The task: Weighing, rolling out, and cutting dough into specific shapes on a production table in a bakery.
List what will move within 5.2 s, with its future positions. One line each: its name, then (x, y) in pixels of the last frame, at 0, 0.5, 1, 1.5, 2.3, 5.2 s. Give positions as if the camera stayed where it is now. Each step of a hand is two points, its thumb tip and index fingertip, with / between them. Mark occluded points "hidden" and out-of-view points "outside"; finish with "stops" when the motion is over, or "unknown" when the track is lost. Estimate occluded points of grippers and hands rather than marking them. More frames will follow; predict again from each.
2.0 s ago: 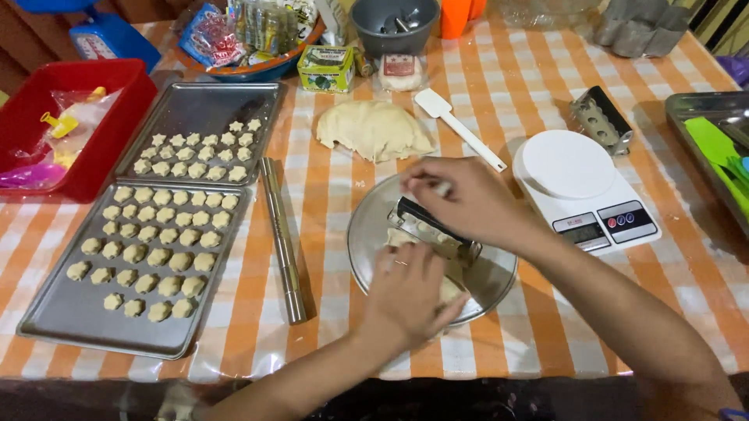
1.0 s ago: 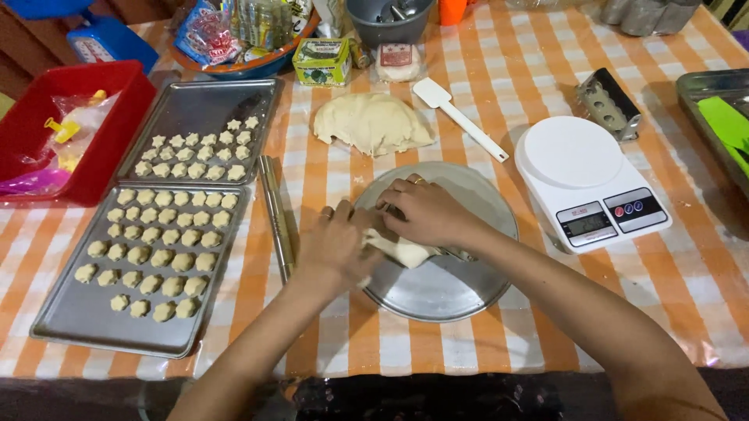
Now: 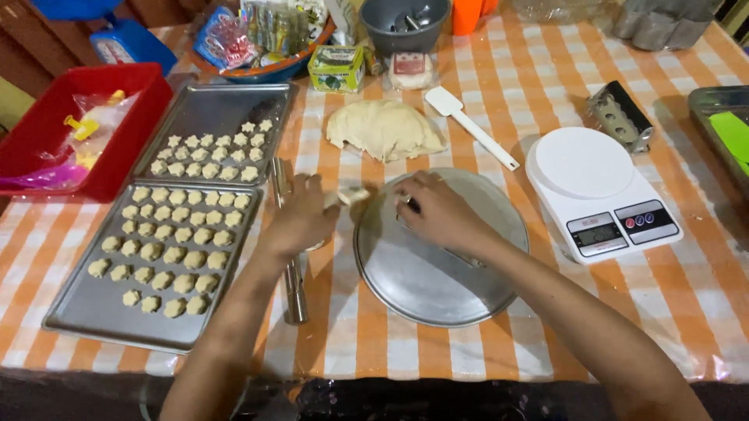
star cookie cutter with black handle: (442, 232) (438, 235) (440, 223) (499, 188) (522, 190) (522, 190)
small piece of dough: (344, 198) (319, 211) stops
left hand: (339, 209)/(317, 182) (433, 280)/(397, 203) (435, 284)/(401, 203) (435, 281)/(399, 200) (429, 272)/(389, 196) (216, 95)/(207, 89)
right hand: (397, 206)/(398, 196) (400, 210)/(419, 215) (408, 197)/(423, 206) (476, 151)/(486, 161) (404, 233)/(405, 209) unknown

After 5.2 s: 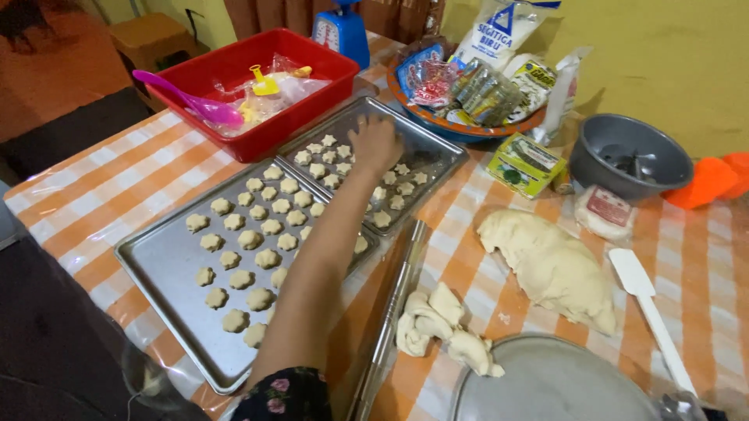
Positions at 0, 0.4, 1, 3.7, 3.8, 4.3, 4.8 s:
star-shaped dough cookie: outside outside outside hidden (350, 142) stops
left hand: (401, 141)/(395, 130) (559, 334)/(570, 299) outside (452, 160)/(450, 135) (504, 234)/(501, 207) outside outside

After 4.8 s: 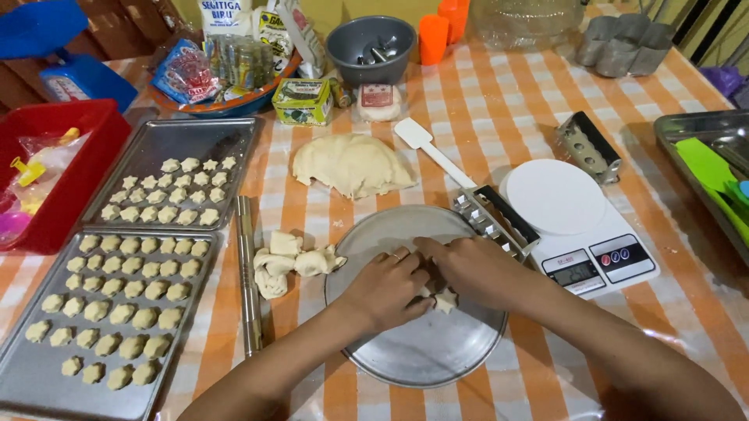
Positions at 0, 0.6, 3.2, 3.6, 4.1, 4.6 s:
star-shaped dough cookie: (426, 290) (425, 290) hidden (145, 166) stops
left hand: (431, 298)/(419, 284) (416, 303)/(412, 292) (203, 127)/(200, 117) (414, 292)/(401, 265) (451, 321)/(439, 295) (439, 319)/(436, 302)

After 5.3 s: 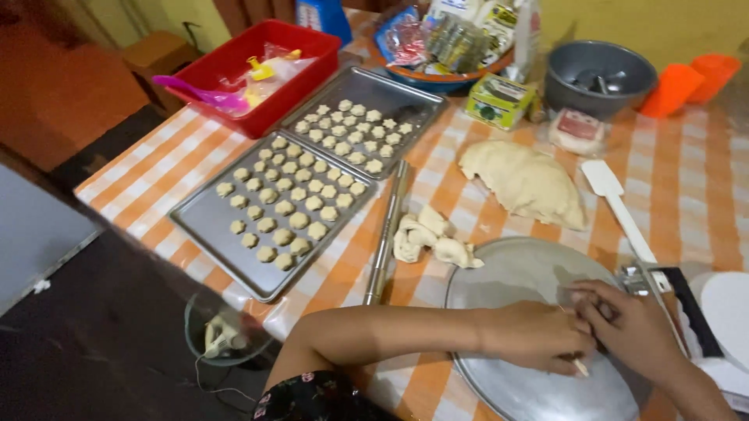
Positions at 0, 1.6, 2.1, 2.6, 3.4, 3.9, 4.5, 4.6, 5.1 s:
small piece of dough: (429, 237) (429, 237) (429, 237) (429, 237) (461, 246) (562, 346) (534, 346) (529, 342) (568, 352)
steel rolling pin: (387, 234) (387, 234) (387, 234) (387, 234) (387, 234) (387, 234) (387, 234) (387, 234) (429, 234)
star-shaped dough cookie: (579, 366) hidden hidden hidden (345, 104) stops
left hand: (577, 379)/(572, 362) (333, 88)/(332, 84) (335, 92)/(335, 90) (364, 80)/(365, 63) (476, 261)/(478, 239) (591, 336)/(602, 335) (512, 265)/(514, 215) (481, 247)/(466, 196) (400, 272)/(415, 252)

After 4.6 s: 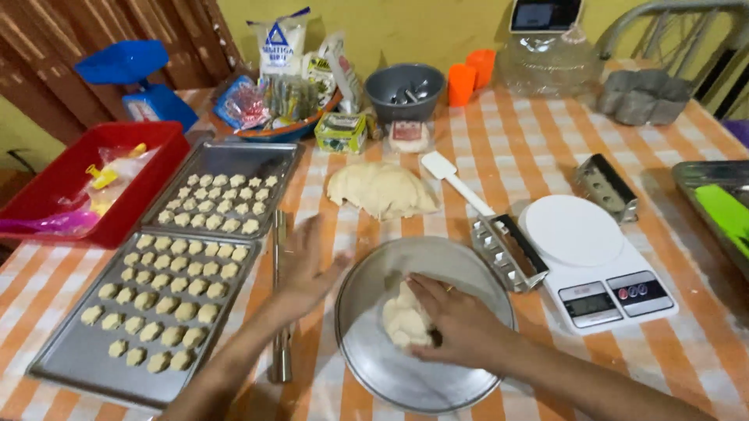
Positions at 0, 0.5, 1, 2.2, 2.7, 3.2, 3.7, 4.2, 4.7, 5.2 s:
small piece of dough: (407, 316) (413, 314) (422, 279) stops
steel rolling pin: (281, 296) (300, 262) (421, 317) (417, 327) (413, 297) (417, 272) (421, 249) (418, 246) (414, 274) (423, 297)
left hand: (341, 255)/(320, 217) (280, 308)/(291, 284) (370, 334)/(376, 308) (374, 324)/(366, 275) (370, 254)/(371, 252) (372, 224)/(365, 243) (365, 190)/(359, 199) (373, 189)/(371, 200) (375, 221)/(369, 210) (389, 261)/(371, 241)
right hand: (408, 350)/(407, 278) (425, 319)/(409, 265) (469, 321)/(491, 301) (460, 342)/(463, 294) (456, 268)/(466, 265) (472, 235)/(474, 253) (465, 194)/(476, 205) (460, 186)/(470, 193) (453, 262)/(461, 246) (458, 319)/(465, 273)

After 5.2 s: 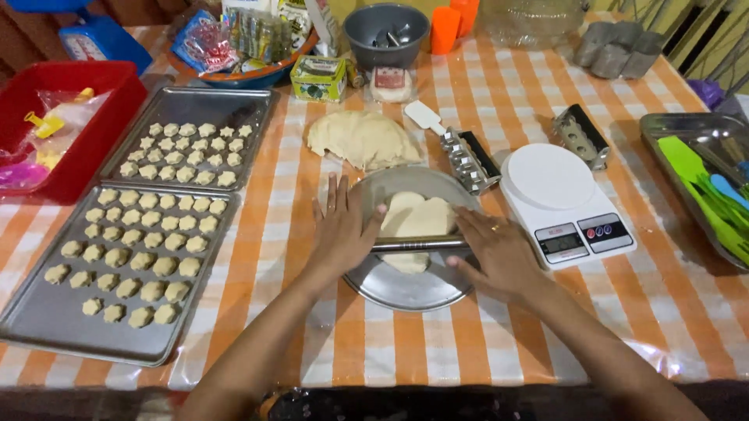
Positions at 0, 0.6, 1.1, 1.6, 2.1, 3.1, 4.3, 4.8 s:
steel rolling pin: (415, 243) (405, 209) (404, 191) (401, 185) (409, 211) (407, 232) (412, 202) (397, 220)
left hand: (384, 207)/(362, 191) (351, 144)/(345, 154) (340, 134)/(336, 136) (352, 122)/(350, 126) (388, 149)/(380, 160) (385, 189)/(387, 182) (413, 128)/(410, 124) (387, 156)/(382, 142)
right hand: (448, 263)/(454, 221) (441, 170)/(446, 167) (440, 132)/(444, 131) (434, 117)/(438, 116) (447, 155)/(451, 153) (450, 277)/(475, 231) (479, 208)/(478, 187) (422, 276)/(456, 229)

